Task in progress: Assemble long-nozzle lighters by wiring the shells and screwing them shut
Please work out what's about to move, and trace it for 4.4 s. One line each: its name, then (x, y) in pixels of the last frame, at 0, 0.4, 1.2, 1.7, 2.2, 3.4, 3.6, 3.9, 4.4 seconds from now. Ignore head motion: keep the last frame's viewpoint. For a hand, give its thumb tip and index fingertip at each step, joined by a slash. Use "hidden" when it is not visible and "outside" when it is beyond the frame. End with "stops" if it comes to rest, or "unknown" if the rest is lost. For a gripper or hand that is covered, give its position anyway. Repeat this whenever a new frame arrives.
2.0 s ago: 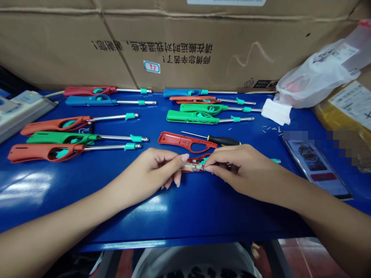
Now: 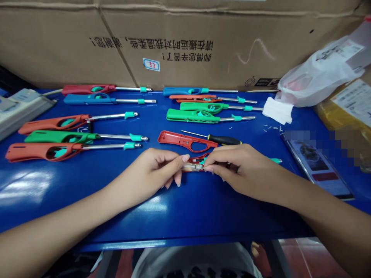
clear lighter gas tank: (188, 168) (188, 168) (188, 168) (188, 169) (188, 167) (191, 168) (186, 163) stops
left hand: (193, 159)/(181, 184) (193, 158)/(181, 185) (192, 159)/(180, 186) (194, 160)/(181, 186) (193, 158)/(180, 184) (195, 164)/(191, 176) (193, 166)/(196, 162) (192, 163)/(194, 161) (191, 164)/(195, 160)
right hand: (210, 165)/(205, 175) (210, 165)/(205, 175) (209, 166)/(204, 176) (207, 166)/(204, 177) (207, 166)/(208, 174) (207, 168)/(207, 175) (214, 163)/(208, 169) (208, 164)/(201, 167) (207, 161)/(201, 167)

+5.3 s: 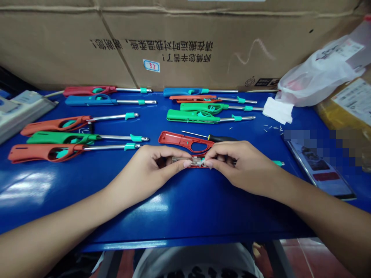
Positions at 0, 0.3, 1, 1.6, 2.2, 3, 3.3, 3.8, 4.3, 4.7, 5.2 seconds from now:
clear lighter gas tank: (187, 161) (190, 163) (191, 165) stops
left hand: (193, 162)/(194, 161) (191, 163)/(194, 162) (191, 167)/(194, 163) (190, 165)/(195, 161) (190, 166)/(193, 162) (190, 168)/(189, 168) (190, 169)/(189, 169) (189, 169)/(187, 169) (189, 169)/(192, 168) stops
right hand: (207, 160)/(204, 168) (211, 158)/(205, 161) (212, 153)/(208, 156) (203, 159)/(201, 158) (205, 155)/(206, 154) (203, 158)/(201, 160) (203, 159)/(200, 161) (202, 160)/(200, 161) (201, 160)/(201, 161) (201, 160)/(201, 161) (205, 160)/(202, 159)

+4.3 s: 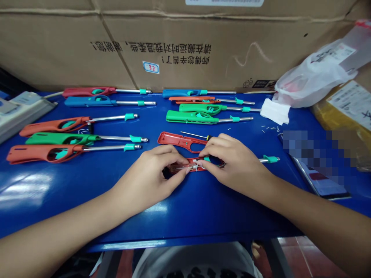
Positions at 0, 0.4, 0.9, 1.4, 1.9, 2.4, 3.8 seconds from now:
clear lighter gas tank: (189, 167) (190, 167) (190, 167) (191, 167) (190, 166) hidden (182, 163)
left hand: (188, 169)/(191, 168) (190, 169)/(193, 167) (189, 170)/(193, 167) (190, 170)/(193, 167) (187, 168)/(192, 162) (187, 171)/(201, 164) (178, 170)/(189, 163)
right hand: (199, 160)/(200, 162) (199, 160)/(200, 161) (204, 161)/(200, 160) (204, 164)/(204, 170) (226, 149)/(227, 155) (233, 160)/(234, 159) (230, 161)/(240, 165)

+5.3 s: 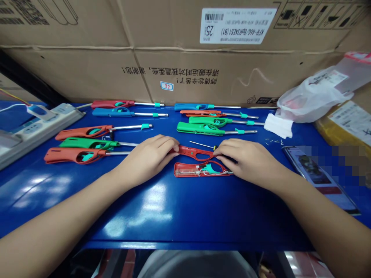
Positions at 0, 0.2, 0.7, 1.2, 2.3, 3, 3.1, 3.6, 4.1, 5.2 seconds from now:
red long-nozzle lighter body: (201, 171) (201, 171) (201, 171) (203, 173) (201, 173) (200, 172) (200, 172) (201, 167) (199, 162) (199, 166)
red lighter shell cover: (194, 153) (195, 155) (194, 158) (203, 164) (201, 168) (199, 168) (200, 168) (202, 164) (200, 160) (200, 164)
left hand: (178, 154)/(177, 154) (177, 153)/(177, 152) (180, 148)/(180, 149) (190, 169)/(192, 159) (188, 177)/(189, 167) (189, 175)/(191, 165) (189, 176)/(192, 168) (186, 172)/(192, 165) (185, 168)/(189, 162) (191, 170)/(195, 161)
right hand: (220, 156)/(215, 157) (220, 156)/(214, 157) (218, 160)/(209, 147) (218, 171)/(213, 164) (213, 177)/(210, 168) (210, 174)/(207, 169) (209, 175)/(208, 170) (217, 169)/(214, 166) (222, 162)/(216, 159) (211, 174)/(204, 163)

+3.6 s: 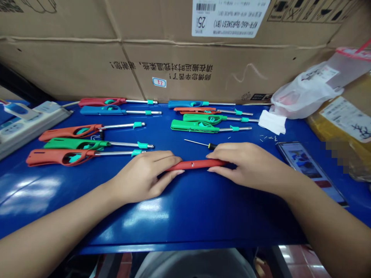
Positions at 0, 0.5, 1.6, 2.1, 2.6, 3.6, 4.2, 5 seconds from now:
red long-nozzle lighter body: (196, 166) (193, 160) (193, 165) (191, 158) (190, 148) (197, 165) (201, 166) (205, 169)
red lighter shell cover: (196, 163) (193, 159) (193, 163) (190, 156) (189, 148) (196, 163) (200, 165) (204, 168)
black and yellow screwdriver: (213, 147) (213, 147) (213, 147) (213, 147) (213, 147) (218, 147) (229, 128) (261, 113)
left hand: (180, 172)/(186, 164) (179, 168)/(183, 161) (184, 169)/(188, 160) (176, 154)/(177, 150) (168, 134)/(172, 138) (182, 170)/(187, 157) (185, 171)/(190, 159) (183, 172)/(189, 163)
right hand: (212, 167)/(209, 164) (216, 160)/(211, 157) (205, 173)/(198, 161) (211, 168)/(215, 171) (212, 161)/(219, 169) (226, 154)/(226, 158) (234, 133)/(235, 128) (256, 102)/(265, 105)

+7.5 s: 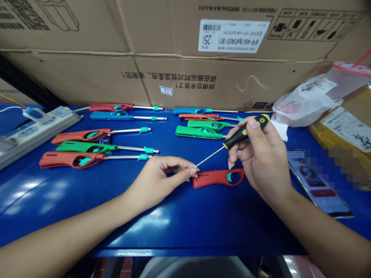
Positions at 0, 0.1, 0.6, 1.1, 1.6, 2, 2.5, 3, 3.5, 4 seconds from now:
red long-nozzle lighter body: (218, 178) (218, 178) (217, 178) (211, 180) (211, 179) (210, 179) (211, 179) (215, 179) stops
red lighter shell cover: (217, 178) (217, 178) (215, 177) (210, 179) (210, 178) (209, 179) (210, 178) (214, 178) stops
black and yellow screwdriver: (235, 139) (235, 140) (233, 154) (227, 159) (222, 161) (221, 162) (223, 162) (233, 155) (233, 158) (230, 159)
tiny silver screw: (195, 168) (196, 168) (199, 181) (194, 181) (193, 182) (193, 182) (193, 182) (198, 181) hidden hidden
left hand: (199, 172)/(199, 172) (198, 171)/(198, 172) (198, 183)/(203, 166) (193, 169)/(183, 180) (197, 190)/(200, 169) (197, 187)/(202, 177) (197, 187)/(203, 175) (198, 181)/(202, 180) (197, 176)/(200, 180) (195, 177)/(199, 180)
right hand: (247, 118)/(245, 127) (247, 120)/(245, 125) (235, 143)/(237, 132) (225, 155)/(230, 139) (219, 159)/(223, 143) (213, 166)/(222, 149) (216, 165)/(225, 150) (236, 142)/(241, 140) (235, 143)/(238, 141) (233, 146)/(236, 144)

